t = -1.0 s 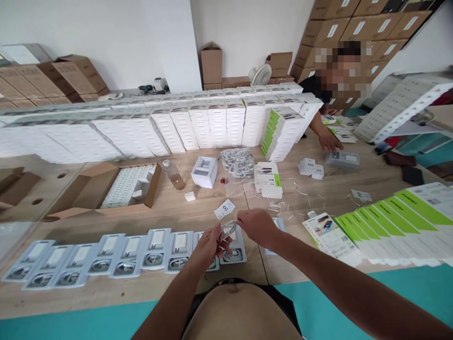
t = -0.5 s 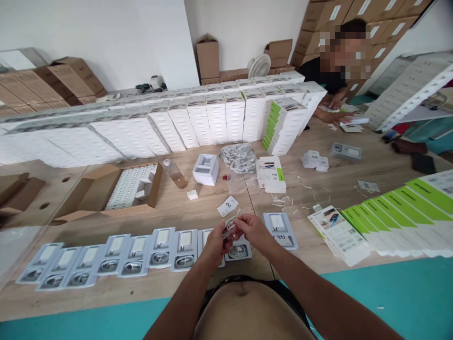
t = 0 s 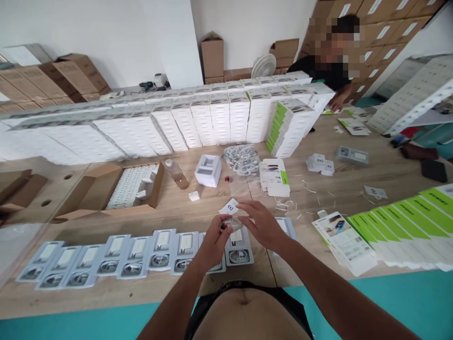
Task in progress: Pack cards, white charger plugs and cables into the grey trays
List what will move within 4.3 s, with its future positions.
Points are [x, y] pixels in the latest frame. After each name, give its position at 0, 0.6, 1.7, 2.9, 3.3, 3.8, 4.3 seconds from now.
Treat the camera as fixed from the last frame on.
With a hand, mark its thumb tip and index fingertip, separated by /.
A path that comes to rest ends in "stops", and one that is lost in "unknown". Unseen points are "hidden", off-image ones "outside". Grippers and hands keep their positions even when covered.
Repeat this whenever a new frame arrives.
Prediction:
coiled white cable: [231, 225] [232, 217] [233, 226] [287, 247] [286, 251] [261, 256] [263, 253]
grey tray with charger: [285, 230] [285, 230] [285, 230] [285, 230] [286, 235] [259, 244] [261, 241]
left hand: [231, 227]/[231, 220] [227, 218]/[231, 221] [234, 231]/[237, 231] [283, 253]/[286, 249] [283, 267]/[290, 254] [220, 274]/[224, 266] [198, 287]/[201, 285]
right hand: [243, 218]/[237, 211] [243, 214]/[243, 219] [238, 223]/[237, 215] [299, 252]/[295, 254] [298, 265]/[286, 253] [280, 270]/[265, 253] [261, 254]/[269, 236]

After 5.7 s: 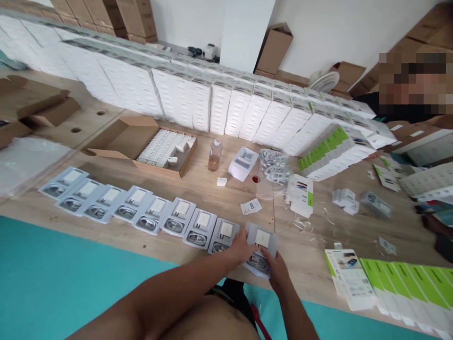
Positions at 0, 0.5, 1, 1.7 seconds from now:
coiled white cable: [258, 262] [230, 260] [204, 250] [223, 262]
grey tray with charger: [260, 249] [233, 247] [207, 234] [225, 247]
grey tray with charger and cable: [178, 217] [178, 217] [178, 217] [189, 224]
right hand: [259, 247]/[258, 242] [233, 246]/[235, 244] [205, 234]/[208, 227] [221, 246]/[218, 243]

